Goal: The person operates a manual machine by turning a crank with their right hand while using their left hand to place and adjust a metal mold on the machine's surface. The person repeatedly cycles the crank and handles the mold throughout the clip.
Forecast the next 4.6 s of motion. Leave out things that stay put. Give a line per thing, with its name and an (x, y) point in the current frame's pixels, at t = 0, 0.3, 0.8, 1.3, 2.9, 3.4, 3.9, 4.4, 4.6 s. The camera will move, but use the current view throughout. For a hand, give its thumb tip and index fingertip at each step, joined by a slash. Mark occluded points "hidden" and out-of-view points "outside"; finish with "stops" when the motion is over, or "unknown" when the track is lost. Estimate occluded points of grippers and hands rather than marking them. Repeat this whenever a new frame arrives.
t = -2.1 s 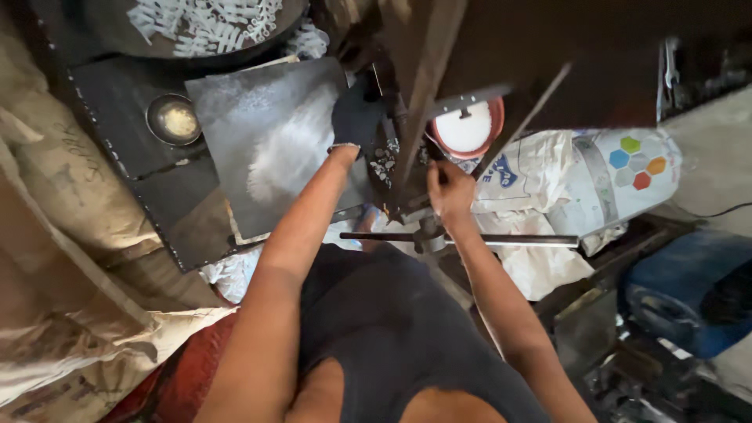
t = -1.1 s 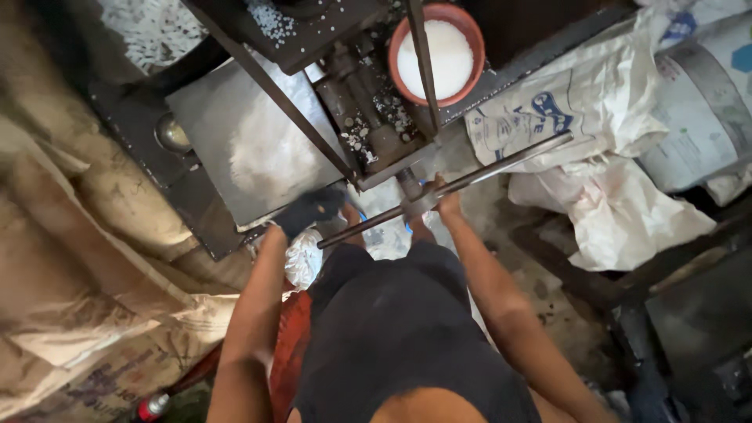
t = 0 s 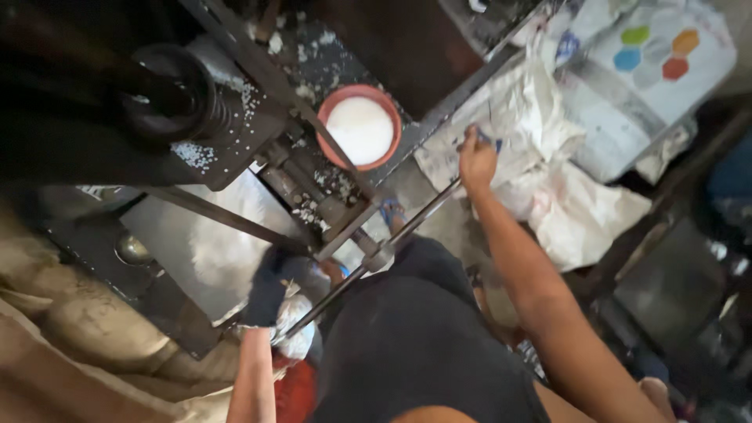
steel T-bar crank handle: (378, 255) (408, 250) (408, 250) (408, 250) (408, 250) (408, 250) (408, 250) (401, 252) (399, 248)
left hand: (295, 261)/(290, 241) (297, 207)/(305, 202) (319, 204)/(326, 200) (324, 210)/(334, 206) (323, 210)/(334, 207) (314, 211)/(324, 209) (344, 261)/(328, 254) (352, 310)/(342, 311) (348, 309)/(340, 310)
right hand: (471, 127)/(463, 139) (555, 53)/(541, 58) outside outside outside unknown

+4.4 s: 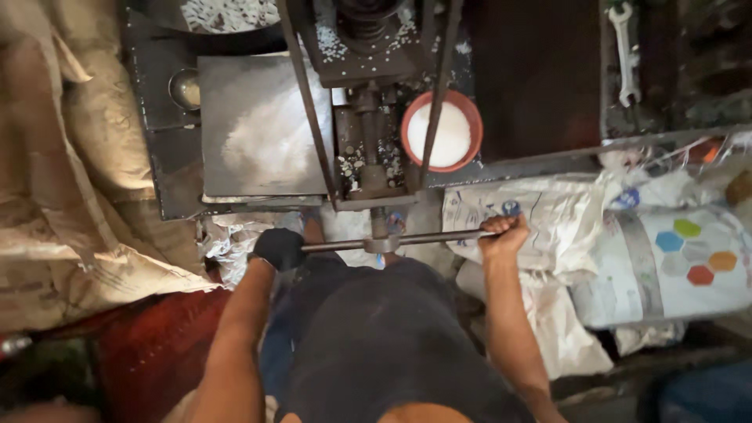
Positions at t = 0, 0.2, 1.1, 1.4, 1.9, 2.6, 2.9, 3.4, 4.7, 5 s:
metal mold half with guide pins: (340, 98) (340, 98) hidden hidden hidden (287, 109) (267, 119) (265, 117) (256, 124) (256, 124)
flat metal mold half: hidden hidden hidden hidden hidden (290, 119) (272, 129) (269, 127) (277, 157) (300, 131)
left hand: (306, 256)/(297, 251) (304, 252)/(297, 248) (288, 160)/(297, 161) (288, 165)/(293, 165) (348, 111)/(337, 87) (294, 124)/(274, 94) (273, 137)/(246, 109) (268, 139)/(243, 109) (266, 189)/(261, 161) (301, 144)/(298, 122)
right hand: (522, 211)/(512, 223) (527, 213)/(515, 225) (269, 230)/(279, 229) (286, 209)/(290, 214) (401, 95)/(394, 94) (386, 93)/(391, 85) (388, 83)/(391, 79) (437, 102)/(441, 97) (260, 171)/(290, 127) (331, 166)/(334, 159)

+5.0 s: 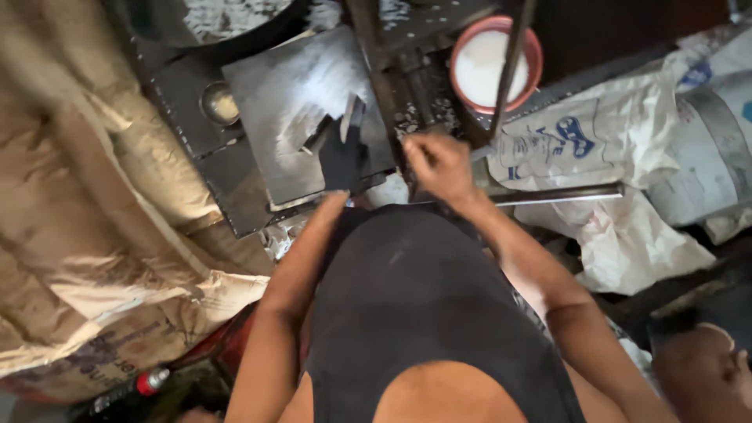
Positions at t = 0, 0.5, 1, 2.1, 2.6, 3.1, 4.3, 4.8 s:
metal mold half with guide pins: (315, 133) (315, 133) (303, 130) (342, 128) (313, 139) (304, 132) (283, 135) (295, 130)
left hand: (356, 132)/(345, 110) (381, 58)/(378, 54) (323, 159)/(290, 100) (353, 144)/(339, 101) (324, 169)/(302, 106) (270, 117)/(275, 112) (309, 151)/(259, 134) (312, 159)/(303, 161)
right hand: (408, 148)/(408, 140) (444, 117)/(448, 113) (445, 112)/(451, 110) (442, 114)/(456, 129) (427, 137)/(429, 132) (309, 139)/(314, 147) (297, 111)/(260, 99) (316, 158)/(314, 152)

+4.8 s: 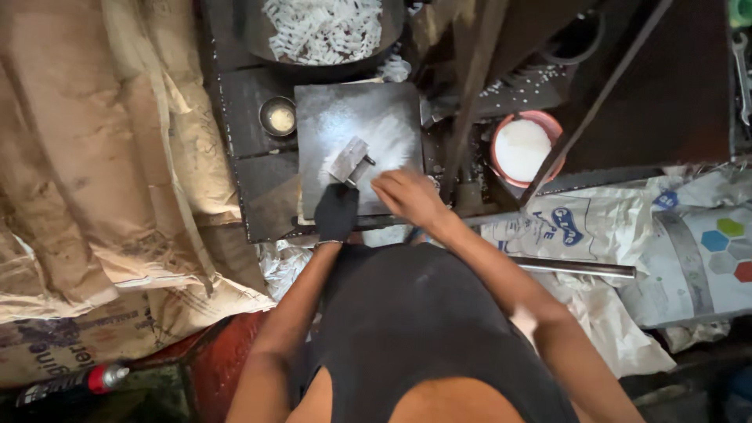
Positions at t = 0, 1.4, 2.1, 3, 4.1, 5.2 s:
steel T-bar crank handle: (493, 258) (493, 258) (493, 258) (493, 258) (465, 250) (474, 245)
metal mold half with guide pins: (348, 160) (335, 160) (370, 139) (424, 96) (487, 111) (487, 111)
flat metal mold half: hidden (375, 176) (379, 149) hidden hidden hidden
left hand: (357, 189)/(346, 189) (325, 182)/(315, 169) (374, 166)/(358, 135) (440, 111)/(430, 93) (371, 253)/(363, 241) (398, 269)/(394, 265)
right hand: (379, 188)/(379, 181) (363, 179)/(385, 154) (475, 182)/(477, 178) (481, 176)/(482, 175) (478, 231)/(473, 236) (608, 206)/(607, 224)

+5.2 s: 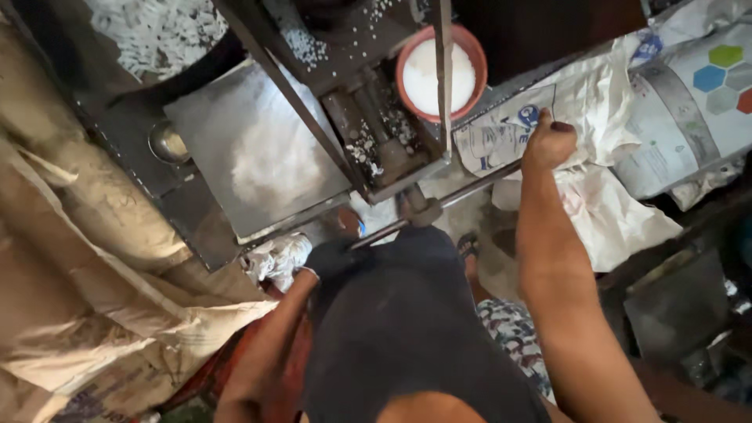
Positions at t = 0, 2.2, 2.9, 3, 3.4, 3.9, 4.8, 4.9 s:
steel T-bar crank handle: (423, 211) (462, 205) (462, 205) (462, 205) (462, 205) (440, 199) stops
left hand: (361, 263)/(359, 257) (390, 131)/(400, 136) (381, 136)/(388, 134) (381, 135)/(388, 133) (387, 139)/(383, 133) (384, 256)/(360, 249) (376, 238)/(367, 230) (384, 235)/(374, 223)

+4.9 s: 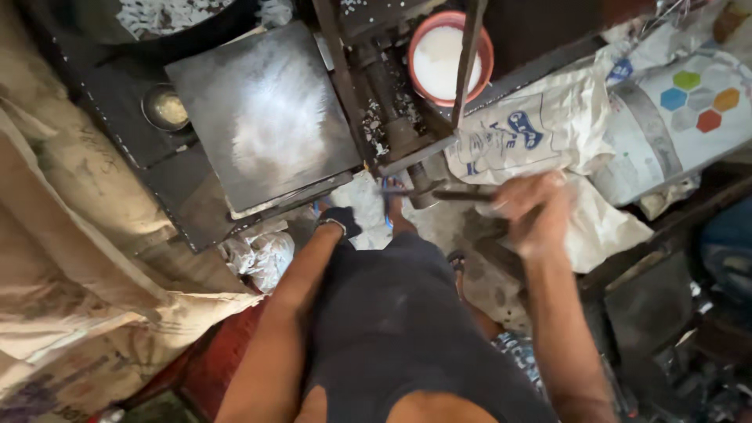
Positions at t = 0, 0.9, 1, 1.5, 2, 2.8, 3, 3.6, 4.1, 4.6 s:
metal mold half with guide pins: (341, 65) (341, 65) (335, 71) (303, 97) (273, 121) (260, 128) (260, 128) (260, 128) (274, 119) (269, 143)
flat metal mold half: hidden hidden hidden hidden (285, 129) (279, 147) (288, 160) hidden hidden hidden
left hand: (363, 228)/(354, 215) (322, 138)/(321, 129) (338, 105)/(324, 90) (344, 64)/(316, 47) (285, 137)/(248, 118) (263, 206)/(254, 188) (298, 193)/(277, 166) (328, 77)/(319, 66) (288, 105)/(273, 88) (296, 158)/(240, 126)
right hand: (541, 182)/(517, 205) (389, 102)/(386, 111) (407, 56)/(409, 57) (394, 47)/(388, 51) (393, 102)/(391, 102) (266, 170)/(283, 113) (280, 184)/(292, 127) (392, 116)/(394, 112) stops

